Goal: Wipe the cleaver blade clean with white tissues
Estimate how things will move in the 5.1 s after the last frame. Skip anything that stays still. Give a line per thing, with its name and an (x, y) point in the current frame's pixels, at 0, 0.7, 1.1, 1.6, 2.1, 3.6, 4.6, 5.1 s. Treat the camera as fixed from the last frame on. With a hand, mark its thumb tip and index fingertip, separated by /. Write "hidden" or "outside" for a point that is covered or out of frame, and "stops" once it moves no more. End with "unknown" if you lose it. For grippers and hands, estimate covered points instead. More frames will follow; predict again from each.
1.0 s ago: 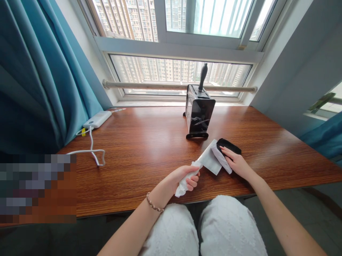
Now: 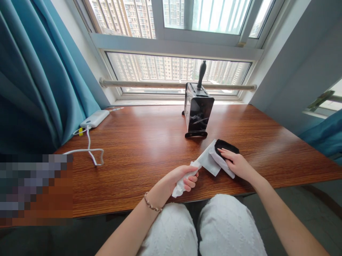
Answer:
steel cleaver with tissue-wrapped handle: (203, 162) (204, 163) (206, 163) (217, 161) (213, 142) (196, 113) (177, 120) (180, 130)
black cloth pad with white tissue: (223, 154) (213, 148) (219, 142) (234, 138) (246, 137) (195, 136) (230, 131) (237, 136)
left hand: (198, 169)/(196, 175) (199, 169)/(196, 175) (201, 170)/(198, 176) (189, 155)/(204, 167) (193, 137)/(196, 140) (174, 8)/(162, 71) (126, 110)/(133, 128) (120, 107)/(124, 122)
right hand: (226, 160)/(216, 154) (216, 152)/(206, 147) (220, 143)/(215, 137) (239, 136)/(233, 134) (252, 138)/(246, 135) (205, 137)/(198, 136) (236, 132)/(230, 130) unknown

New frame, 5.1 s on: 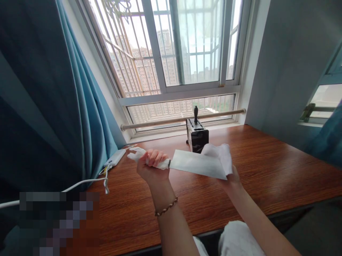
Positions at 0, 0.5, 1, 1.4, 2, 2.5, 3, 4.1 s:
steel cleaver with tissue-wrapped handle: (184, 161) (186, 163) (195, 161) (191, 157) (195, 160) (194, 163) (198, 172) (200, 162)
black cloth pad with white tissue: (232, 158) (239, 161) (245, 164) (204, 173) (232, 164) (204, 175) (208, 171) (225, 173)
left hand: (149, 154)/(150, 161) (158, 146)/(157, 155) (169, 144)/(168, 153) (181, 140)/(181, 150) (167, 143)/(166, 153) (189, 139)/(187, 150) (188, 139)/(186, 152) (177, 141)/(177, 150)

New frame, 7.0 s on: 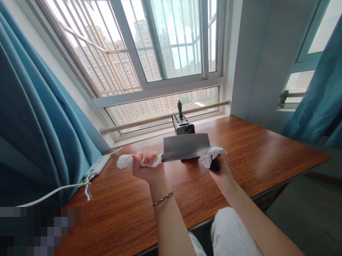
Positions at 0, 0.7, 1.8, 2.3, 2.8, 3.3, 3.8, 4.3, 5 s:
steel cleaver with tissue-wrapped handle: (174, 149) (182, 145) (173, 154) (173, 158) (173, 172) (160, 165) (168, 181) (170, 182) (178, 181)
black cloth pad with white tissue: (213, 158) (218, 157) (216, 154) (221, 155) (203, 170) (175, 185) (197, 180) stops
left hand: (134, 156)/(142, 162) (133, 151)/(153, 147) (136, 152)/(141, 162) (135, 154)/(142, 160) (129, 160)/(142, 152) (131, 161)/(150, 154) (103, 176)/(136, 160) (116, 167)/(145, 156) (141, 153)/(158, 152)
right hand: (211, 152)/(214, 151) (217, 153)/(219, 150) (215, 154)/(218, 148) (222, 153)/(223, 148) (200, 166)/(196, 163) (181, 189)/(169, 174) (198, 173)/(192, 171) (197, 174)/(193, 179) (192, 172)/(191, 179)

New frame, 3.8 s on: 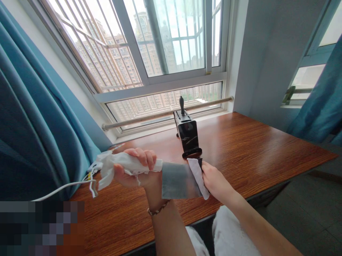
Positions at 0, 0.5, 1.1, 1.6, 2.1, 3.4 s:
steel cleaver with tissue-wrapped handle: (170, 178) (173, 179) (181, 178) (174, 177) (181, 155) (167, 93)
black cloth pad with white tissue: (199, 176) (199, 178) (197, 177) (206, 176) (221, 181) (222, 174)
left hand: (105, 172)/(138, 156) (117, 163)/(147, 152) (143, 149)/(160, 148) (122, 156)/(142, 152) (139, 140)/(145, 141) (141, 73)/(144, 86)
right hand: (201, 170)/(195, 168) (199, 171)/(195, 176) (194, 169)/(193, 176) (201, 173)/(201, 178) (204, 174)/(211, 183) (220, 169)/(217, 173)

